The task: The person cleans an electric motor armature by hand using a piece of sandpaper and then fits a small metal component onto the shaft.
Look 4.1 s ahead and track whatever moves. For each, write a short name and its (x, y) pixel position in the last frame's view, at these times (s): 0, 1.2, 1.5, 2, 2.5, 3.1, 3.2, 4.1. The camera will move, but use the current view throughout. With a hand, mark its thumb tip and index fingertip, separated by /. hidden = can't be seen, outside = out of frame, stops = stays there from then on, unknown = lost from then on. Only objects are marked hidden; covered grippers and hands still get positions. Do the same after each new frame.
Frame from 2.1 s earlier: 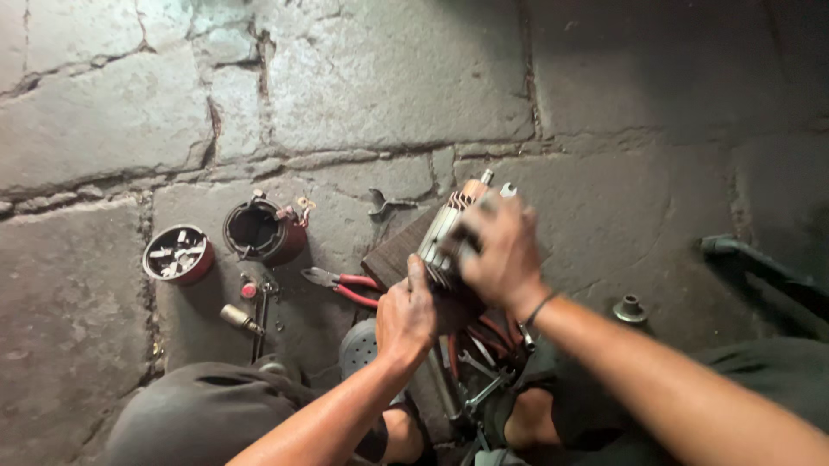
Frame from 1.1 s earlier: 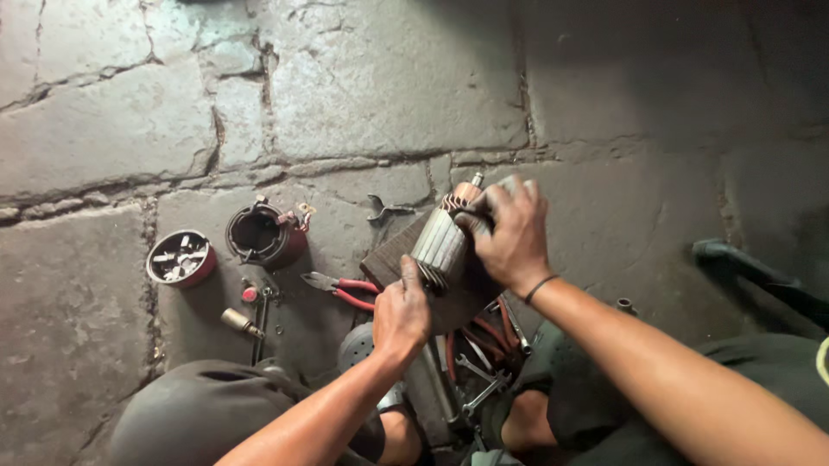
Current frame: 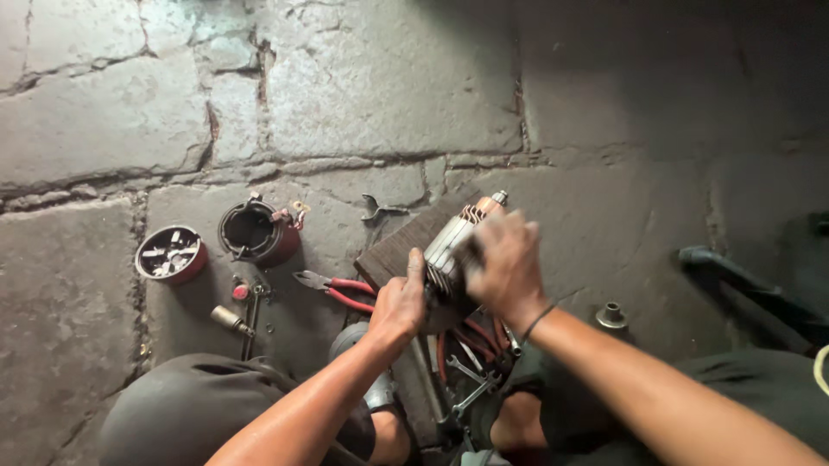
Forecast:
dark piece of sandpaper: (468, 254) (458, 259) (482, 218) (459, 239) (463, 245) (481, 230) (463, 258) (486, 221)
left hand: (414, 252)/(417, 300) (417, 254)/(423, 301) (436, 260)/(421, 291) (431, 251)/(420, 285) (430, 252)/(421, 284) (423, 249)/(418, 293) (420, 246)/(417, 294) (418, 241)/(420, 284)
right hand: (455, 248)/(475, 241) (453, 255)/(459, 245) (468, 214)/(488, 204) (453, 239)/(467, 221) (450, 242)/(467, 213) (465, 229)/(493, 222) (444, 251)/(471, 235) (471, 217)/(495, 202)

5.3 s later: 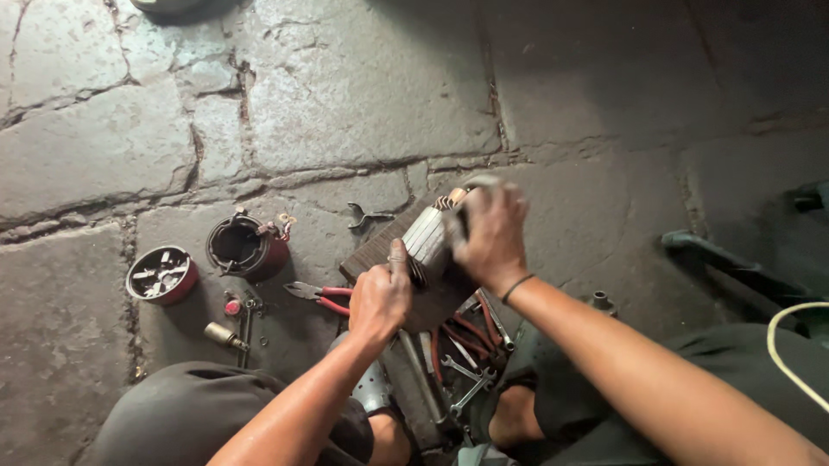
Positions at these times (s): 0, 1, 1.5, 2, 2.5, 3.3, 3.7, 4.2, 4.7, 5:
dark piece of sandpaper: (457, 223) (490, 227) (496, 224) (495, 220) (484, 214) (474, 217) (481, 218) (470, 210) (464, 203) (447, 233)
left hand: (398, 243)/(402, 286) (400, 241)/(401, 285) (400, 239)/(398, 288) (400, 240)/(404, 282) (402, 241)/(405, 281) (439, 292)/(396, 270) (419, 279)/(388, 262) (427, 285)/(388, 260) (444, 283)/(407, 271) (438, 284)/(402, 277)
right hand: (446, 213)/(466, 206) (509, 226)/(486, 212) (513, 222)/(490, 210) (497, 216)/(484, 213) (491, 207)/(483, 210) (477, 216)/(480, 209) (487, 208)/(485, 209) (484, 202)/(477, 206) (478, 192)/(469, 191) (440, 254)/(433, 226)

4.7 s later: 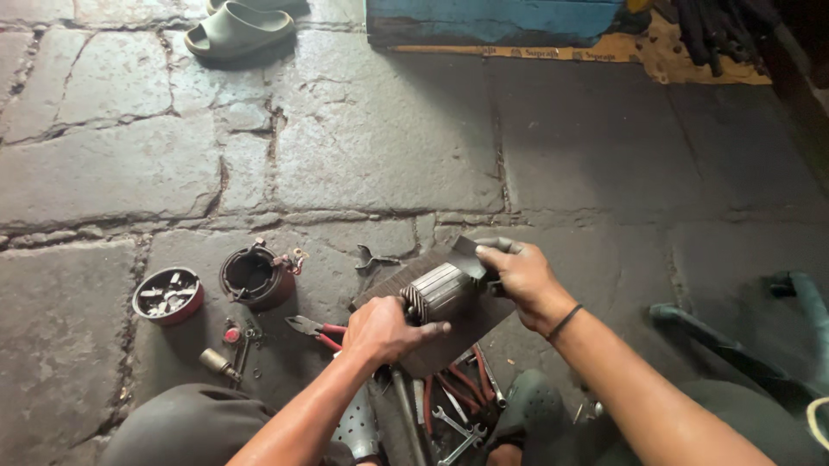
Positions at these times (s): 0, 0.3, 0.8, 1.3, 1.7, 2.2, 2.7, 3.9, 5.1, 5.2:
dark piece of sandpaper: (469, 256) (454, 282) hidden hidden hidden hidden hidden hidden (466, 273) (452, 280)
left hand: (447, 330)/(410, 316) (439, 331)/(404, 322) (433, 340)/(404, 317) (421, 336)/(404, 317) (422, 342)/(402, 322) (430, 333)/(400, 320) (428, 331)/(395, 319) (430, 337)/(396, 321) stops
right hand: (482, 248)/(474, 246) (446, 302)/(442, 275) (459, 312)/(438, 276) (441, 346)/(425, 289) (415, 355)/(424, 285) (431, 321)/(440, 257) (425, 339)/(435, 271) (437, 318)/(445, 263) (449, 309)/(449, 263) (442, 322)/(440, 272)

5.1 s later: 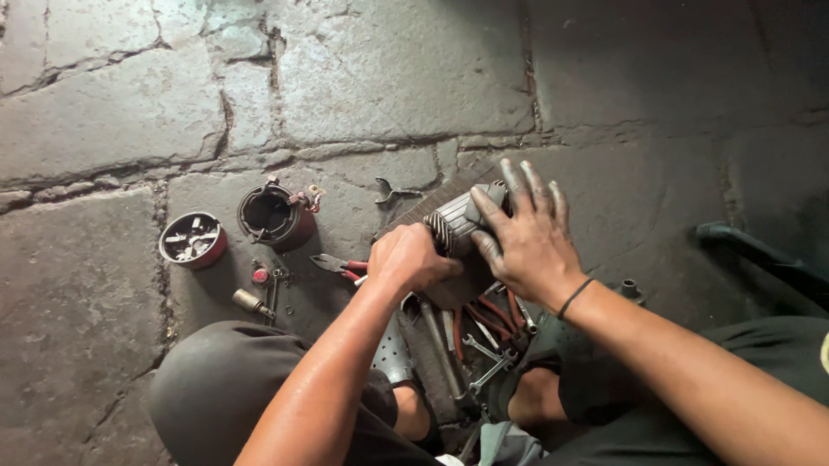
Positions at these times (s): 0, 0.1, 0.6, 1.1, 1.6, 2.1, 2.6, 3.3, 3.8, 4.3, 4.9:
motor armature with copper windings: (461, 220) (460, 219) (465, 215) (467, 210) (487, 218) (479, 208) (488, 207) (488, 207) (484, 211) (475, 210) (469, 200)
dark piece of sandpaper: (494, 201) (477, 209) (515, 200) (533, 175) (518, 178) (513, 195) (579, 163) (504, 221) (521, 194) (504, 188) (482, 203)
left hand: (458, 270)/(422, 256) (458, 270)/(421, 256) (458, 266)/(420, 256) (472, 257)/(425, 237) (495, 261)/(455, 248) (491, 255)/(449, 239) (494, 257)/(447, 244) (487, 257)/(450, 247) (491, 263)/(445, 250) (483, 259)/(438, 245) (475, 253)/(432, 237)
right hand: (474, 240)/(474, 190) (467, 254)/(464, 200) (505, 204)/(505, 188) (533, 173)/(519, 176) (521, 181)/(511, 181) (521, 197)/(508, 184) (577, 156)/(576, 165) (494, 215)/(517, 202) (513, 189)/(540, 172) (485, 187)/(518, 172) (462, 193)/(509, 158)

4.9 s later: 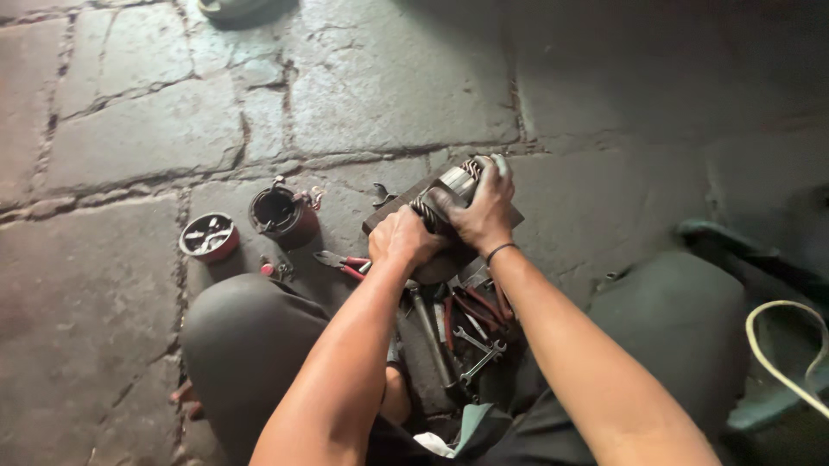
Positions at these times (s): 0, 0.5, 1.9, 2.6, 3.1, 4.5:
dark piece of sandpaper: (459, 197) (469, 182) (564, 163) (530, 196) (475, 231) (484, 235)
left hand: (453, 240)/(416, 230) (455, 241)/(411, 233) (440, 236)/(410, 206) (426, 192)/(458, 168) (431, 218)/(460, 174) (446, 223)/(457, 174)
right hand: (440, 189)/(480, 156) (447, 180)/(473, 156) (560, 151)/(559, 146) (531, 186)/(527, 180) (481, 220)/(479, 223) (464, 241)/(479, 220)

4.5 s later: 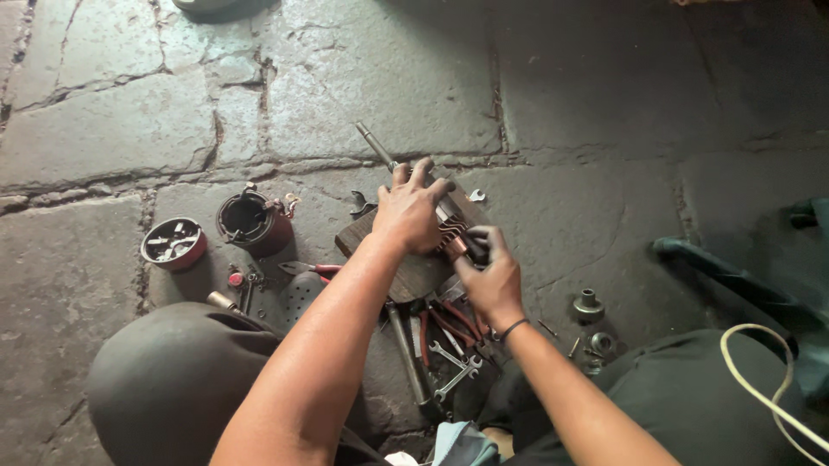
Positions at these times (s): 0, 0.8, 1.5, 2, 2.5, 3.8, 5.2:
motor armature with copper windings: (437, 207) (438, 208) (437, 211) (438, 217) (410, 229) (414, 227) (417, 225)
dark piece of sandpaper: (475, 249) (474, 252) (475, 253) (481, 256) (467, 265) (452, 272) (449, 274)
left hand: (437, 235)/(449, 186) (432, 239)/(450, 188) (440, 238)/(450, 186) (440, 244)/(449, 193) (412, 186)/(357, 177) (409, 186)/(356, 177) (412, 183)/(363, 172)
right hand: (455, 254)/(471, 233) (446, 256)/(470, 236) (450, 255)/(471, 238) (454, 260)/(476, 242) (454, 258)/(456, 251) (448, 270)/(454, 259) (445, 272)/(448, 261)

